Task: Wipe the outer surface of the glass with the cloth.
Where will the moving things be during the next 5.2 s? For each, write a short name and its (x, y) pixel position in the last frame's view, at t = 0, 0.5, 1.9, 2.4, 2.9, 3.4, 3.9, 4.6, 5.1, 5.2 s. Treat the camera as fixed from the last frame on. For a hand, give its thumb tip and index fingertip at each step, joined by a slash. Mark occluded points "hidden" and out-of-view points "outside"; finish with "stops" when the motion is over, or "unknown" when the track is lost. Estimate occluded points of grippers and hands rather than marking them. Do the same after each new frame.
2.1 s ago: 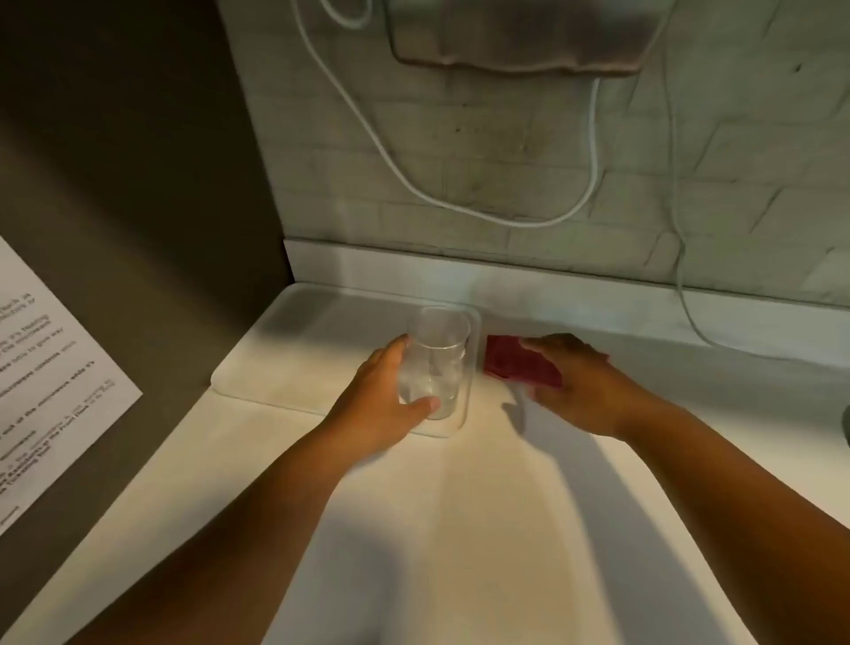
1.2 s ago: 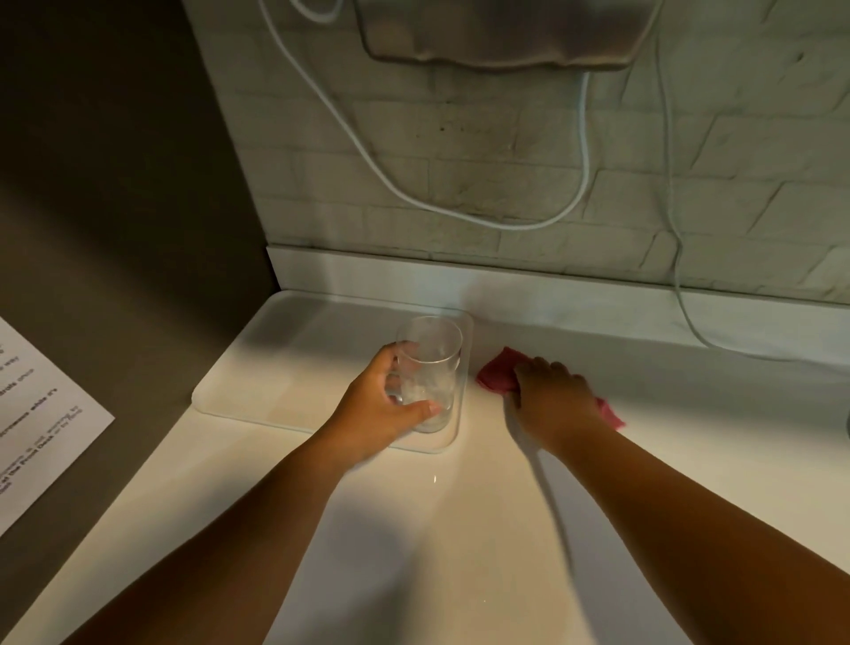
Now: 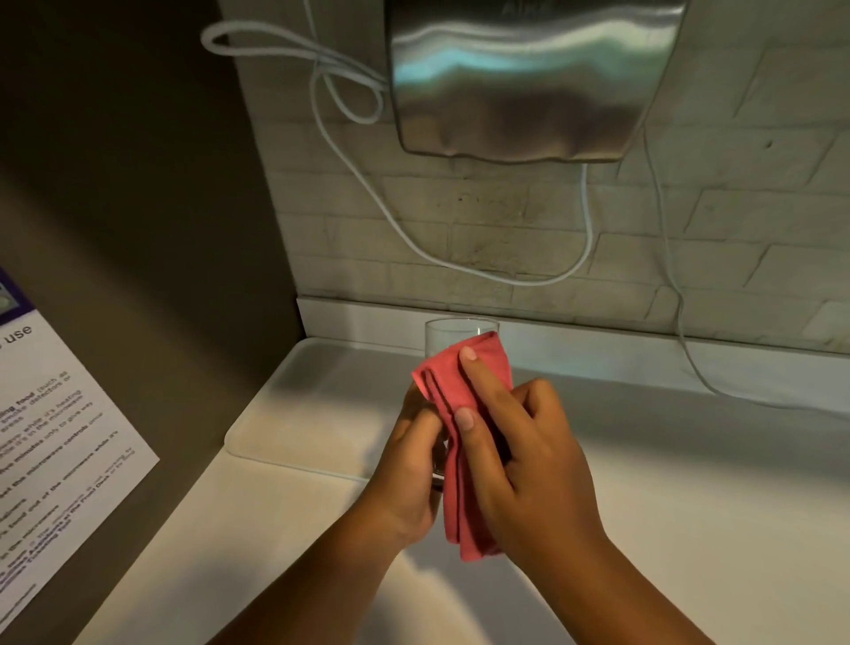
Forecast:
clear drinking glass: (460, 396) (455, 392) (448, 399) (446, 404) (431, 396) (432, 410) (436, 419) (422, 410) (436, 415) (425, 407)
red cloth: (465, 439) (469, 441) (471, 408) (473, 426) (454, 453) (458, 463) (467, 454) (452, 464) (473, 442) (458, 457)
left hand: (453, 392)/(476, 389) (444, 366)/(465, 368) (435, 363)/(457, 364) (435, 359)/(457, 364) (417, 360)/(447, 374) (416, 374)/(445, 389) (416, 389)/(442, 391) (404, 376)/(432, 382) (417, 384)/(441, 388) (408, 373)/(438, 382)
right hand: (463, 417)/(467, 350) (482, 397)/(480, 336) (474, 355)/(471, 300) (466, 375)/(466, 323) (443, 419)/(439, 357) (453, 426)/(446, 367) (467, 408)/(464, 354) (444, 424)/(440, 363) (479, 385)/(479, 335) (456, 409)/(457, 349)

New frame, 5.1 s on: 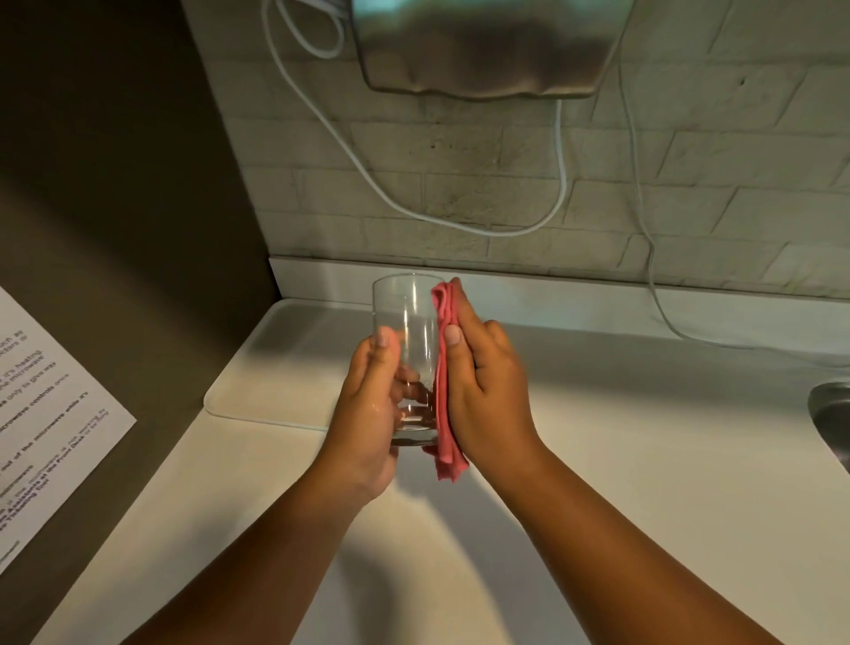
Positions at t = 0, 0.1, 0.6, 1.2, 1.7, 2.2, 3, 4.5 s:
red cloth: (445, 380) (430, 394) (452, 367) (447, 365) (453, 374) (443, 393) (435, 401) (441, 374)
left hand: (389, 329)/(416, 336) (381, 319)/(413, 331) (391, 330)/(424, 338) (391, 330)/(428, 334) (384, 334)/(435, 356) (383, 324)/(432, 352) (386, 321)/(435, 343) (397, 319)/(430, 352)
right hand: (452, 328)/(451, 280) (429, 351)/(428, 293) (459, 314)/(444, 281) (460, 307)/(455, 263) (476, 311)/(465, 275) (457, 340)/(447, 288) (438, 350)/(432, 296) (451, 316)/(447, 268)

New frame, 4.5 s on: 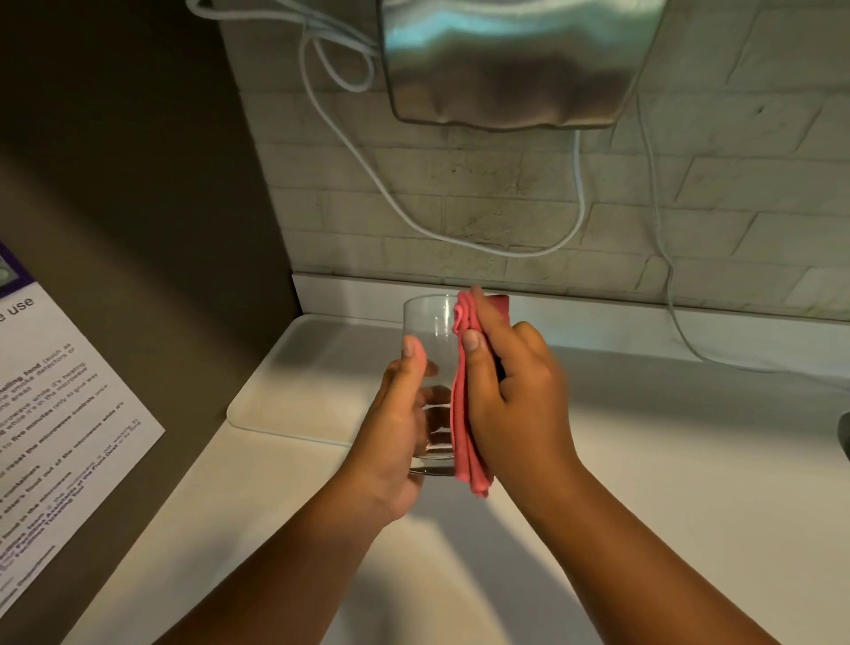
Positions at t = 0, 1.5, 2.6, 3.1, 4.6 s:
clear drinking glass: (436, 384) (409, 386) (429, 393) (426, 375) (416, 377)
red cloth: (464, 394) (479, 407) (456, 424) (460, 429) (511, 405)
left hand: (421, 339)/(450, 371) (370, 350)/(419, 378) (412, 347)/(428, 346) (404, 338)/(426, 334) (406, 349)/(430, 347)
right hand: (473, 337)/(470, 290) (497, 342)/(494, 302) (435, 391)/(424, 360) (463, 360)/(452, 341) (533, 322)/(522, 311)

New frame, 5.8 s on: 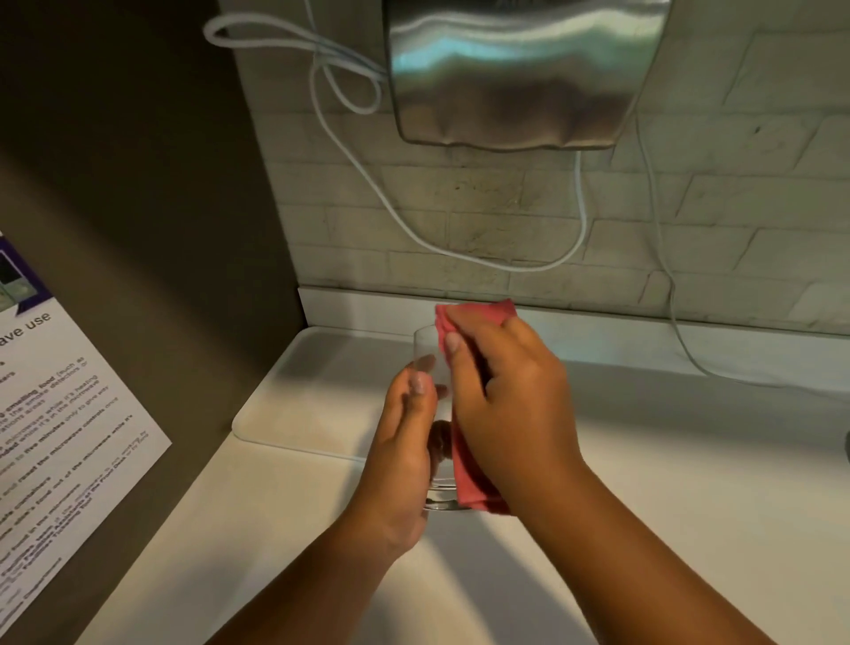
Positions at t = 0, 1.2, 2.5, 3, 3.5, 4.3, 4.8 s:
clear drinking glass: (442, 418) (432, 408) (401, 389) (421, 391) (424, 406) (416, 406) (411, 392)
red cloth: (465, 410) (466, 407) (508, 430) (490, 439) (450, 456) (444, 447) (443, 475)
left hand: (424, 371)/(440, 348) (424, 359)/(442, 353) (382, 351)/(432, 349) (397, 349)/(436, 354) (411, 376)/(463, 394) (401, 360)/(448, 369) (397, 361)/(424, 346)
right hand: (456, 334)/(448, 306) (444, 363)/(438, 323) (526, 350)/(512, 328) (500, 366)/(489, 332) (424, 398)/(424, 354) (407, 406)/(408, 361) (423, 416)/(414, 384)

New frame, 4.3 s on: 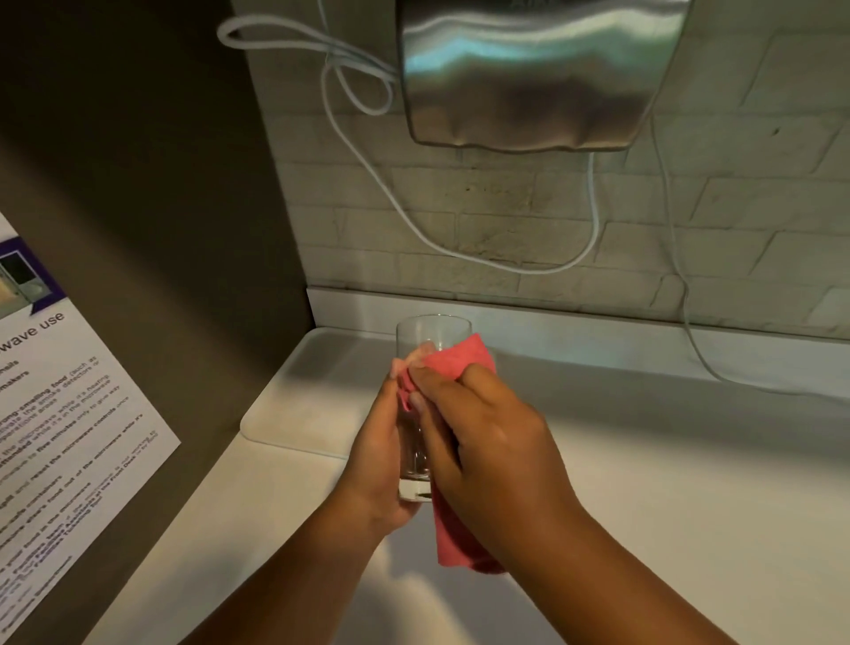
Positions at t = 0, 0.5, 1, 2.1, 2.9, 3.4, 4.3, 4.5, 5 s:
clear drinking glass: (425, 410) (420, 395) (422, 409) (444, 413) (431, 402) (426, 402) (415, 397) (424, 407) (419, 385)
red cloth: (454, 452) (453, 481) (449, 446) (476, 421) (513, 422) (514, 466) (450, 451) (442, 446) (453, 445)
left hand: (411, 363)/(457, 372) (407, 364)/(434, 349) (425, 362)/(444, 361) (426, 360)/(440, 343) (413, 362)/(441, 355) (394, 368)/(434, 367) (384, 359)/(420, 356) (392, 370)/(441, 368) (390, 348)/(416, 336)
right hand: (417, 410)/(418, 365) (432, 421)/(424, 388) (434, 363)/(429, 337) (474, 345)/(465, 327) (533, 332)/(522, 326) (517, 374)/(508, 361) (446, 388)/(434, 373) (420, 411)/(411, 384) (447, 386)/(438, 371)

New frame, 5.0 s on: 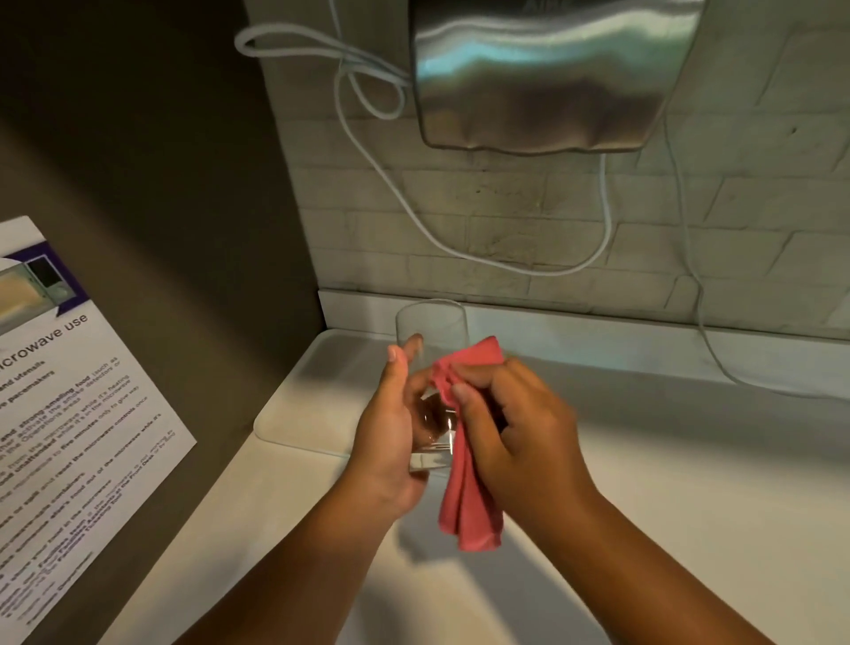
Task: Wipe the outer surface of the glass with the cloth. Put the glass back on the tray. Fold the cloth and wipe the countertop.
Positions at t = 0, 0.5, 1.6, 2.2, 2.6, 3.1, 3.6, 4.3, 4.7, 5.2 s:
clear drinking glass: (432, 386) (450, 391) (450, 392) (430, 392) (451, 419) (432, 395) (444, 409) (462, 407) stops
red cloth: (466, 446) (490, 391) (450, 428) (454, 444) (483, 410) (571, 441) (587, 453) (608, 462) (606, 427) (616, 411)
left hand: (403, 349)/(428, 337) (407, 349)/(435, 332) (422, 365)/(464, 379) (402, 353)/(434, 355) (442, 381)/(474, 371) (431, 369)/(460, 350) (466, 426)/(438, 368) (542, 335)/(563, 399) (621, 383)/(627, 396) (560, 360)/(559, 366)
right hand: (459, 387)/(450, 372) (498, 312)/(487, 303) (436, 394)/(423, 372) (441, 404)/(429, 382) (480, 348)/(467, 334) (589, 366)/(578, 356) (595, 382)/(584, 369) (599, 406)/(579, 387) (612, 434)/(624, 398) (660, 413)/(636, 408)

